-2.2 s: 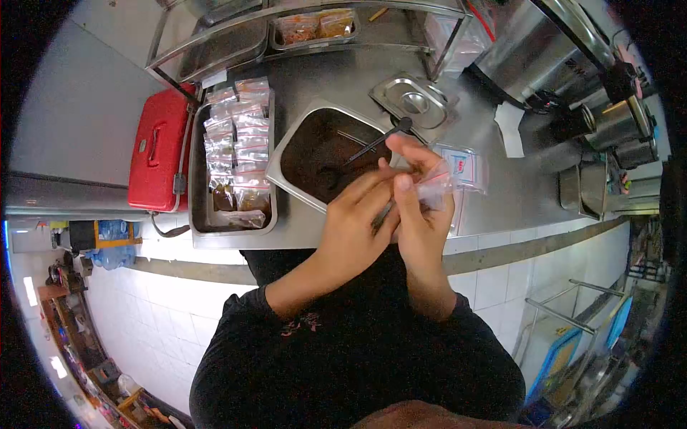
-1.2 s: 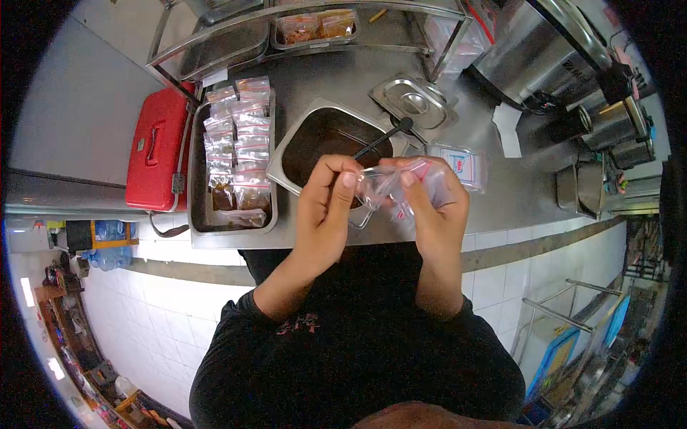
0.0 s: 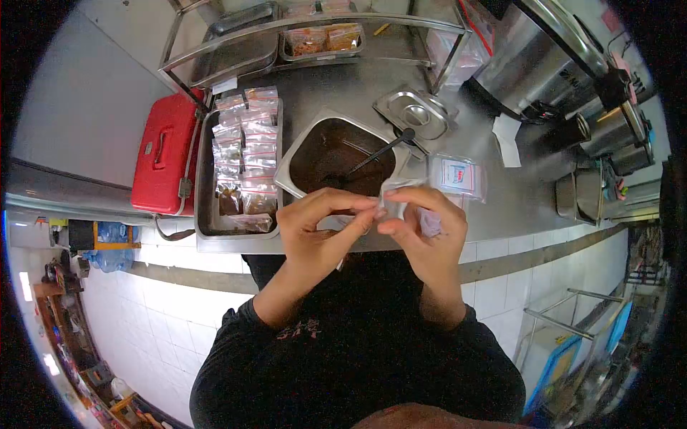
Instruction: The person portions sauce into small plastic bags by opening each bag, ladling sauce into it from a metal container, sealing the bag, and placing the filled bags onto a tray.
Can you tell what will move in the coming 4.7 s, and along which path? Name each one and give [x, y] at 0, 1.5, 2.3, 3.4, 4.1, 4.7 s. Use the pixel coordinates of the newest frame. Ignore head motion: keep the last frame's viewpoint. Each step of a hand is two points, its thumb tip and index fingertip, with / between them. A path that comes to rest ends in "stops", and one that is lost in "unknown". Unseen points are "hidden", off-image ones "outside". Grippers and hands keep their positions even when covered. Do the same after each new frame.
black ladle: [370, 159] [370, 159] [381, 167] [382, 169] [409, 128] [385, 158]
metal sauce container: [341, 161] [341, 161] [323, 166] stops
bunch of empty zip bags: [428, 222] [347, 252] [438, 181] [421, 214] [499, 200] [455, 256]
small clear zip bag: [389, 201] [301, 220] [249, 210] [253, 185] [313, 143] [310, 140]
left hand: [372, 211]/[368, 200] [312, 232]/[310, 196] [215, 200]/[250, 160] [272, 189]/[249, 165] [332, 154]/[278, 116] [327, 150]/[274, 111]
right hand: [386, 215]/[394, 195] [336, 250]/[327, 232] [408, 160]/[406, 157] [437, 178]/[423, 180] [507, 171]/[479, 160] [447, 251]/[435, 208]

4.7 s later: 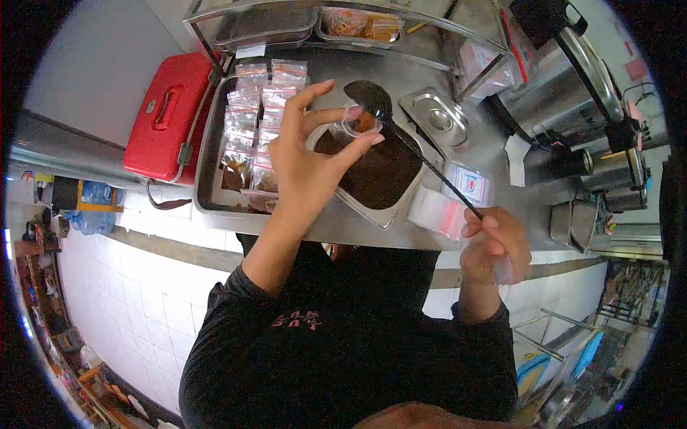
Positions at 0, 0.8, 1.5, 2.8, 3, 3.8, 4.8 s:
black ladle: [421, 158] [400, 149] stops
bunch of empty zip bags: [494, 264] [448, 189] [446, 201] [446, 199] [451, 201] [452, 204] [450, 195]
small clear zip bag: [359, 125] [405, 158] [395, 179] [231, 169] [234, 168] [236, 162] [245, 158]
left hand: [372, 139]/[326, 86] [411, 180]/[395, 134] [378, 169]/[336, 121] [222, 165]/[209, 153] [220, 161]/[209, 141] [225, 158]/[225, 152] [395, 189]/[391, 180]
right hand: [491, 259]/[478, 217] [410, 174]/[432, 153] [407, 181]/[413, 176] [413, 185]/[417, 182] [417, 189]/[419, 186] [424, 190]/[426, 188] [433, 176]/[435, 165]

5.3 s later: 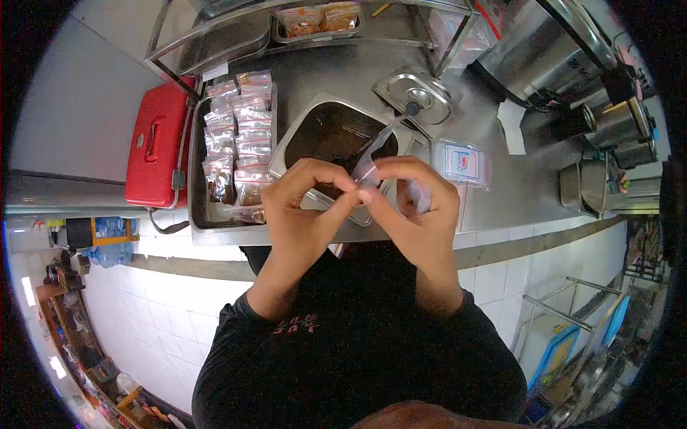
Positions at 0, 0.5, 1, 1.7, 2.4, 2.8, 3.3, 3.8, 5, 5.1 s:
black ladle: [378, 137] [378, 137] [378, 137] [378, 137] [396, 154] [366, 179] [366, 181] [384, 153] [365, 153] [372, 146]
bunch of empty zip bags: [416, 196] [415, 191] [394, 222] [398, 197] [441, 184] [415, 204] [419, 213] [429, 200] [448, 268] [461, 258]
small clear zip bag: [370, 163] [371, 153] [339, 184] [297, 204] [272, 192] [278, 212] [277, 209] [267, 182] [305, 131] [308, 128]
left hand: [359, 188]/[348, 183] [361, 184]/[356, 177] [352, 189]/[328, 172] [304, 217]/[293, 181] [237, 170]/[262, 155] [249, 186]/[265, 177] [242, 185]/[275, 167] [270, 185]/[253, 176] [313, 136]/[277, 119] [314, 135]/[278, 119]
right hand: [368, 189]/[376, 175] [370, 178]/[376, 173] [367, 209]/[358, 204] [367, 185]/[360, 167] [417, 162]/[414, 155] [397, 190]/[390, 185] [417, 188]/[401, 185] [442, 170]/[424, 165] [410, 238]/[413, 219] [422, 230]/[424, 210]

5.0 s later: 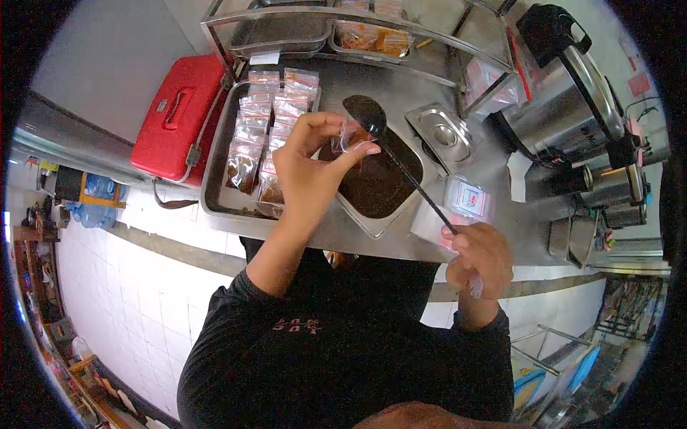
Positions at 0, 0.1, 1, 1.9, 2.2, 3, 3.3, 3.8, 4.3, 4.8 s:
bunch of empty zip bags: [476, 281] [484, 274] [455, 200] [421, 211] [433, 193] [387, 225] [396, 215] [423, 208] [433, 231] [431, 222]
small clear zip bag: [352, 140] [355, 139] [403, 185] [375, 201] [253, 182] [240, 175] stops
small clear zip bag: hidden hidden hidden hidden hidden hidden [368, 214] [380, 211] [378, 202] [376, 185]
left hand: [371, 148]/[342, 123] [373, 148]/[343, 123] [387, 175]/[384, 157] [361, 200]/[357, 188] [217, 175]/[222, 178] [390, 240]/[386, 215] [363, 228]/[348, 218] [355, 238]/[360, 227] [368, 219]/[360, 205] [381, 237]/[370, 222]
right hand: [448, 253]/[453, 237] [456, 248]/[460, 232] [430, 180]/[431, 170] [379, 195]/[383, 188] [392, 178]/[393, 174] [391, 219]/[373, 187] [379, 212]/[387, 199] [404, 192]/[405, 190] [407, 216]/[406, 208] [400, 212]/[400, 200]

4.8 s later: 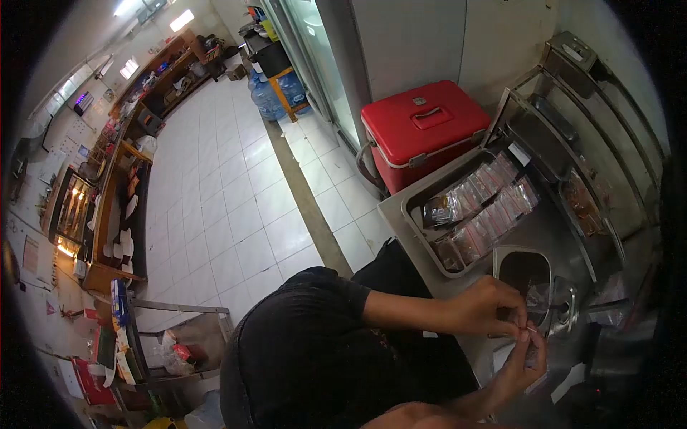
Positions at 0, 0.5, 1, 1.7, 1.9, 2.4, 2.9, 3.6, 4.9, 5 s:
black ladle: [543, 306] [543, 306] [543, 306] [543, 306] [543, 306] [535, 319] [513, 348] [519, 324] [566, 316] [564, 317]
metal sauce container: [523, 285] [523, 285] [523, 285] [523, 285] [523, 285] [525, 299] [531, 308] [529, 293] stops
bunch of empty zip bags: [531, 354] [535, 357] [516, 350] [564, 356] [566, 342] [559, 344] [521, 389] [517, 367] [554, 388] [552, 394]
small clear zip bag: [534, 306] [537, 322] [501, 333] [511, 287] [481, 268] [509, 271] [500, 304] [486, 277] [541, 272] [543, 271]
left hand: [514, 336]/[518, 322] [522, 341]/[524, 332] [517, 324]/[523, 304] [507, 304]/[516, 287] [488, 262]/[492, 263] [510, 250]/[518, 255] [506, 285]/[512, 287] [488, 255]/[496, 258] [537, 280]/[543, 255] [538, 282]/[543, 255]
right hand: [524, 333]/[529, 326] [530, 333]/[535, 328] [500, 342]/[503, 335] [560, 336]/[573, 328] [569, 326]/[580, 321] [558, 324]/[554, 322] [530, 374]/[523, 370] [535, 357]/[531, 346] [572, 391]/[571, 374] [567, 395]/[567, 378]

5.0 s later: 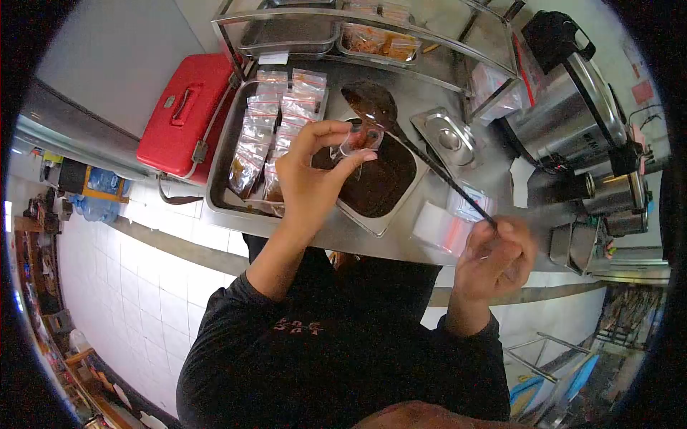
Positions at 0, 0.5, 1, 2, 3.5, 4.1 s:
black ladle: [432, 164] [426, 168] [414, 188] [391, 164] stops
bunch of empty zip bags: [496, 255] [488, 258] [465, 216] [444, 213] [448, 210] [436, 211]
small clear zip bag: [361, 143] [358, 143] [353, 151] [398, 188] [251, 177] [250, 169]
left hand: [367, 156]/[345, 129] [367, 156]/[338, 126] [351, 149]/[341, 128] [370, 174]/[332, 144] [244, 172]/[237, 164] [239, 157]/[230, 138]
right hand: [519, 246]/[501, 223] [506, 242]/[492, 219] [453, 196]/[454, 188] [425, 187]/[417, 183] [416, 193]/[419, 189] [416, 191]/[408, 188]

